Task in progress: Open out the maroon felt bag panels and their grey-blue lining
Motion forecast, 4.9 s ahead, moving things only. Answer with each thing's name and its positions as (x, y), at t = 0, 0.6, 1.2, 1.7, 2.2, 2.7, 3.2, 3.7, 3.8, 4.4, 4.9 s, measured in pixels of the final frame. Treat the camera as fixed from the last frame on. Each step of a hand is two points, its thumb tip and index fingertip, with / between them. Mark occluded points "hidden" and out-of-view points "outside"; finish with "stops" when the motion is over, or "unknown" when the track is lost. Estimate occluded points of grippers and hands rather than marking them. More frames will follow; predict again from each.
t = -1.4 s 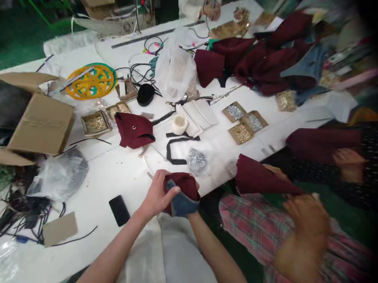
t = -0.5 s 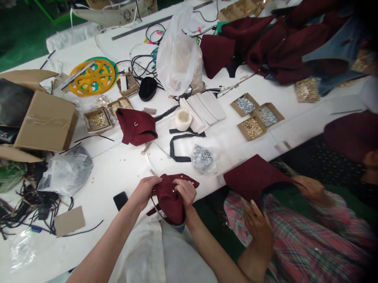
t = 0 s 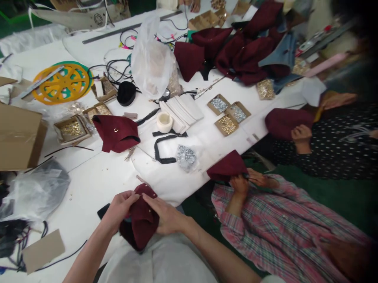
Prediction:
maroon felt bag with grey-blue lining and studs: (141, 219) (129, 222) (120, 228) (133, 206) (140, 206) (147, 206) (148, 205) (151, 205) (150, 203) (153, 204) (149, 204)
left hand: (142, 193)/(137, 203) (121, 213)/(115, 220) (113, 222)/(105, 229) (131, 206)/(124, 209) unknown
right hand: (155, 229)/(147, 195) (165, 197)/(162, 192) (146, 164)/(143, 163) (135, 158)/(134, 159) (145, 161)/(143, 160) (154, 183)/(151, 180) (156, 183)/(150, 181) (158, 183)/(151, 180) (158, 183)/(151, 180) (156, 185)/(151, 184) (145, 200)/(147, 183)

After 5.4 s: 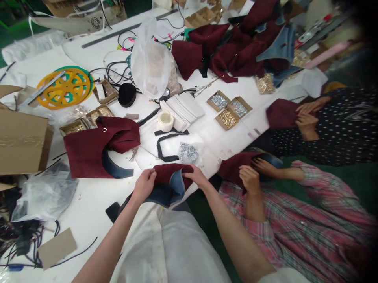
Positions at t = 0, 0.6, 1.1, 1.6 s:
left hand: (157, 173)/(159, 173) (156, 192)/(145, 171) (152, 187)/(148, 187) (152, 182)/(146, 198)
right hand: (184, 175)/(183, 167) (185, 174)/(183, 174) (182, 172)/(182, 170) (180, 194)/(176, 179)

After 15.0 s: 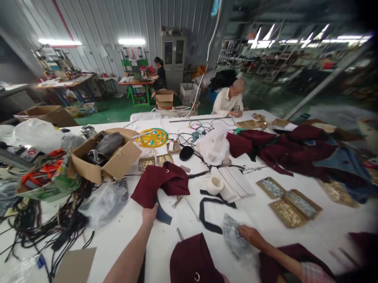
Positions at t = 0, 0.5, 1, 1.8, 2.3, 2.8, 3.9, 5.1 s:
maroon felt bag with grey-blue lining and studs: (199, 267) (191, 273) (191, 271) (181, 270) (174, 269) (178, 272) stops
maroon felt bag with grey-blue lining and ring: (150, 184) (149, 179) (150, 203) (150, 206) (138, 210) (127, 221) (139, 228) (148, 217)
maroon felt bag with grey-blue lining and base insert: (175, 178) (175, 178) (175, 178) (175, 178) (175, 178) (175, 178) (174, 181) (188, 206)

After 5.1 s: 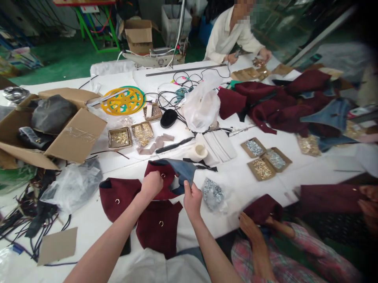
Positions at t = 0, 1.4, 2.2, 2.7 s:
maroon felt bag with grey-blue lining and base insert: (168, 177) (171, 186) (173, 190) (165, 185)
left hand: (165, 179)/(162, 180) (144, 206)/(148, 211) (156, 194)/(159, 182) (146, 176)/(143, 180)
right hand: (185, 183)/(182, 188) (185, 196)/(185, 209) (182, 202)/(180, 202) (187, 202)/(184, 202)

